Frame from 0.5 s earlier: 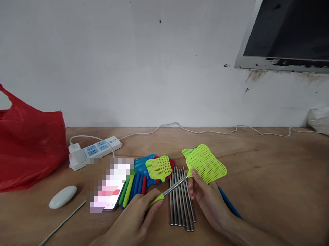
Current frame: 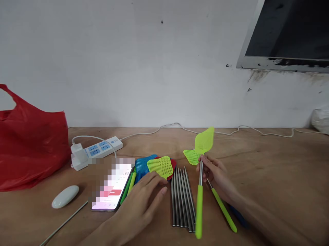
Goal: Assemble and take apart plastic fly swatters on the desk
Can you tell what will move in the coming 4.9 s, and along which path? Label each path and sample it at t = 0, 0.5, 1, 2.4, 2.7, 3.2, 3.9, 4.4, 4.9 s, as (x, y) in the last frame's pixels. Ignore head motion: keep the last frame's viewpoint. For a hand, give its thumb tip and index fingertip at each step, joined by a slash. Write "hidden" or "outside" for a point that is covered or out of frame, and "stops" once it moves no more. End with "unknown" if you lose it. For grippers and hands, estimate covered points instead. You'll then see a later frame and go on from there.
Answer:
lime green fly swatter: (201, 176) (207, 185) (207, 188) (207, 192) stops
red swatter handle: (145, 194) (144, 205) (145, 203) (157, 193) (157, 193) (156, 191) (158, 196) (159, 199) (163, 201)
telescopic metal rod: hidden hidden hidden (205, 188) (196, 174) (190, 177) (187, 183) (183, 189) (187, 185)
left hand: (165, 188)/(170, 188) (150, 178)/(148, 172) (152, 181)/(149, 177) (161, 196)/(165, 193) (161, 195)/(165, 192) (162, 193)/(165, 191) (166, 198)/(167, 194) (167, 200)/(167, 201) (169, 198)/(170, 202)
right hand: (200, 157)/(200, 164) (195, 166)/(201, 173) (200, 169)/(203, 173) (196, 176)/(199, 181) (197, 168)/(196, 172) (194, 176)/(188, 176) (194, 176)/(188, 174) (189, 187)/(189, 184) (193, 178)/(192, 179)

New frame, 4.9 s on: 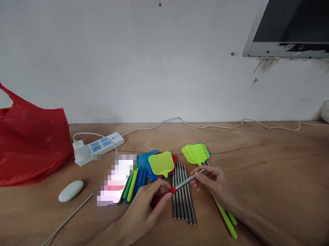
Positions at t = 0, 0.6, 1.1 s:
red swatter handle: (163, 196) (224, 212) (220, 213)
telescopic metal rod: (188, 180) (210, 174) (203, 176)
left hand: (170, 193)/(171, 197) (160, 183)/(162, 175) (161, 184)/(158, 168)
right hand: (194, 174)/(193, 175) (206, 155)/(202, 165) (197, 164)/(193, 170)

